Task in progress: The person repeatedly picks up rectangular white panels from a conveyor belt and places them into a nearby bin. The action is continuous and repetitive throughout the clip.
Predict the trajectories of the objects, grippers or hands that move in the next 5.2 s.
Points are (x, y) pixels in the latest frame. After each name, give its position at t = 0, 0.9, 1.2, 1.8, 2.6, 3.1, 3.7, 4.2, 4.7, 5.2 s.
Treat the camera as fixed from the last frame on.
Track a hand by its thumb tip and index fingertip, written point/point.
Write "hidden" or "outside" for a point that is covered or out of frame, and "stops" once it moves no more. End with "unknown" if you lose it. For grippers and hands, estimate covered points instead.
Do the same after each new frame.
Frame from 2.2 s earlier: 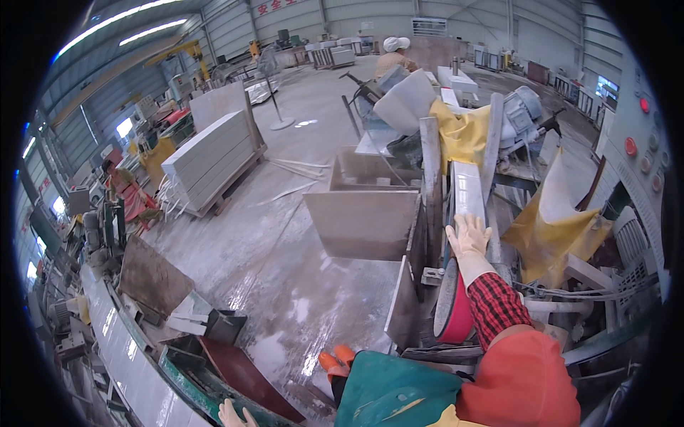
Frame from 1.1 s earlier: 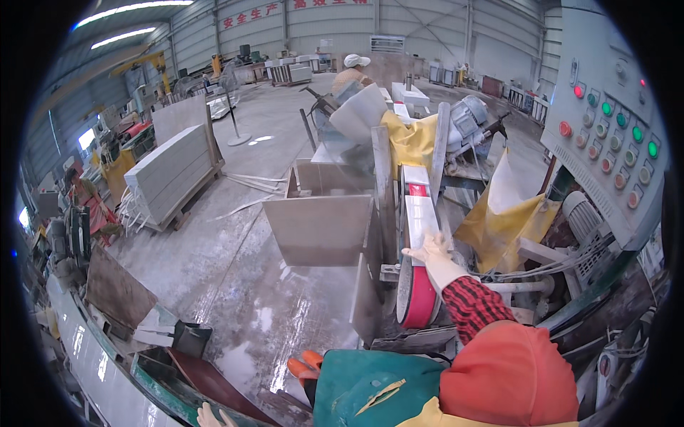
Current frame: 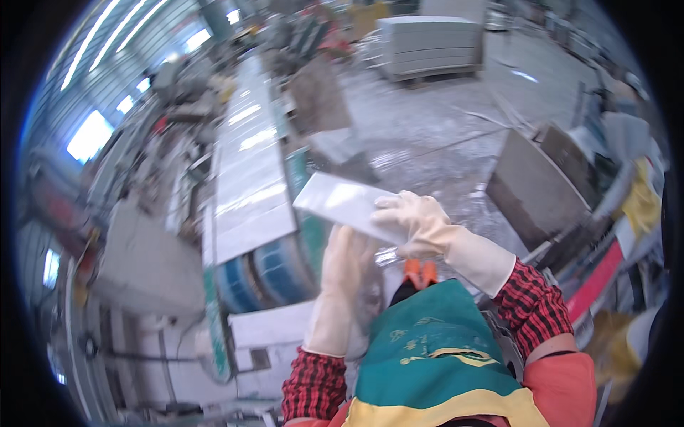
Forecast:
white rectangular stone panel: (353, 207) (259, 262) (257, 260) (257, 256) (266, 247) stops
left hand: (344, 230)/(344, 219) (252, 275)/(254, 274) (252, 272)/(253, 270) (247, 270)/(253, 274) (321, 236)/(311, 219) (329, 236)/(322, 218) stops
right hand: (403, 246)/(382, 218) (590, 256)/(601, 248) (593, 264)/(605, 256) (589, 269)/(601, 259) (604, 265)/(610, 263) (613, 257)/(622, 251) (609, 262)/(619, 258) (607, 264)/(617, 260) stops

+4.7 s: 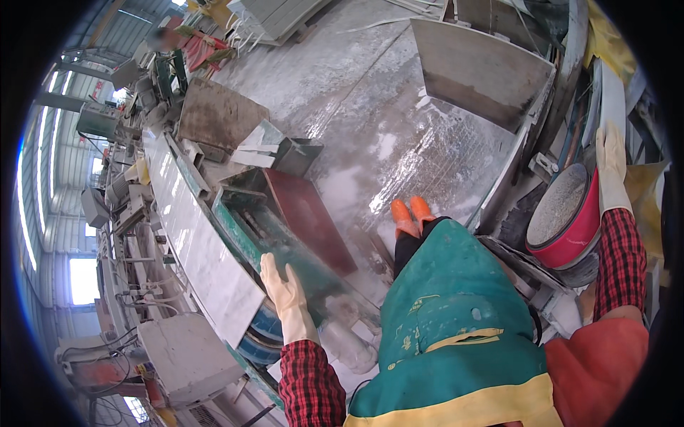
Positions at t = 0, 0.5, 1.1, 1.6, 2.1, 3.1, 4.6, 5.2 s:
white rectangular stone panel: (612, 109) (612, 109) (612, 109) (612, 109) (612, 109) (612, 109) (609, 126) (475, 94)
right hand: (602, 130)/(610, 120) (602, 134)/(610, 123) (600, 140)/(609, 130) (598, 146)/(608, 134) (595, 154)/(607, 138) (589, 166)/(604, 148) (591, 155)/(612, 146) (516, 137)/(507, 99)

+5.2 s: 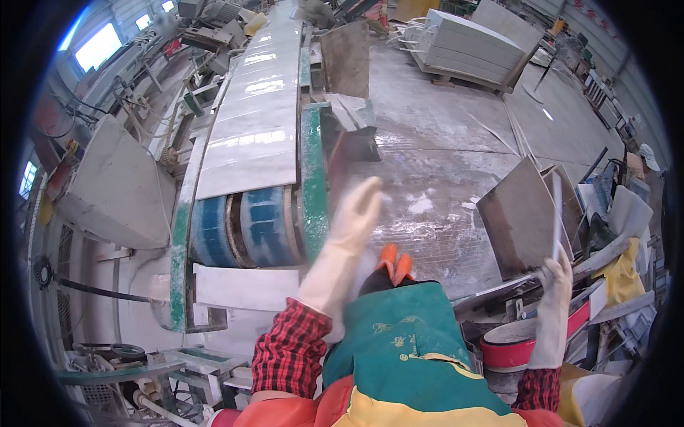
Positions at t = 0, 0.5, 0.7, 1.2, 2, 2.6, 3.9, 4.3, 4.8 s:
white rectangular stone panel: (557, 224) (278, 208) (242, 209) (245, 202) (245, 203) (253, 190) stops
left hand: (382, 199)/(379, 181) (260, 220)/(256, 207) (231, 220)/(230, 212) (235, 211)/(238, 209) (236, 207)/(239, 226) (335, 197)/(334, 173) (331, 176)/(327, 165) (332, 183)/(325, 162) (329, 185)/(324, 163)
right hand: (549, 262)/(555, 243) (340, 238)/(317, 211) (378, 224)/(368, 196) (528, 280)/(533, 269) (520, 284)/(526, 271) (570, 312)/(580, 311) (595, 296)/(601, 296) (588, 307)/(593, 307) (582, 317)/(587, 316)

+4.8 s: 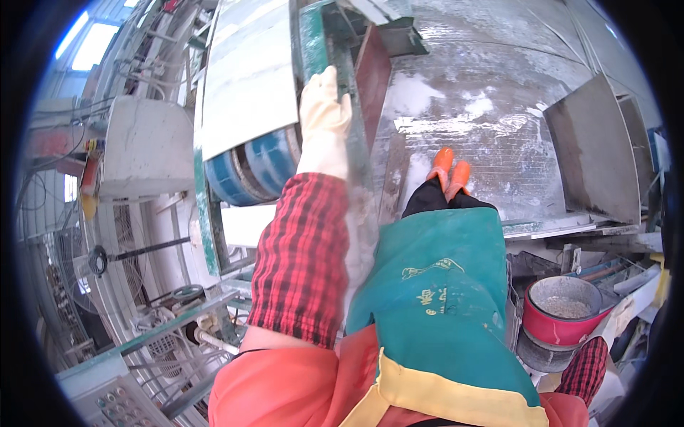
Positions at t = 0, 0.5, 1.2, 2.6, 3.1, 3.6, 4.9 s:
right hand: (630, 299)/(634, 299) (626, 293)/(630, 296) (624, 296)/(626, 299) (616, 301)/(621, 305) (613, 302)/(619, 303) (609, 304)/(617, 304) (598, 302)/(612, 311)

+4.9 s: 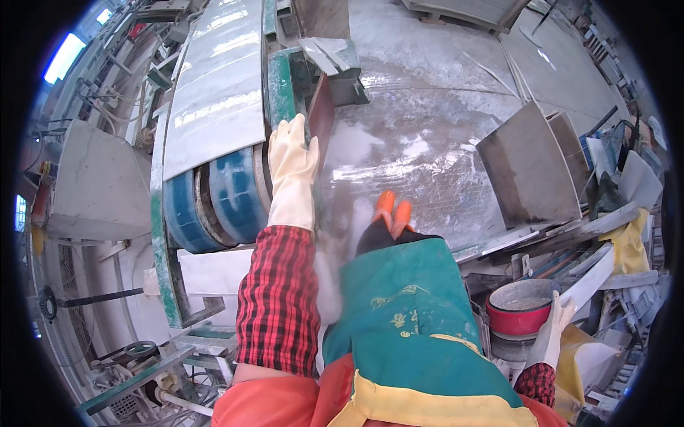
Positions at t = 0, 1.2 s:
white rectangular stone panel: (587, 285) (289, 167)
left hand: (311, 139)/(299, 116) (304, 181)/(300, 161)
right hand: (557, 295)/(573, 298) (385, 219)/(339, 193)

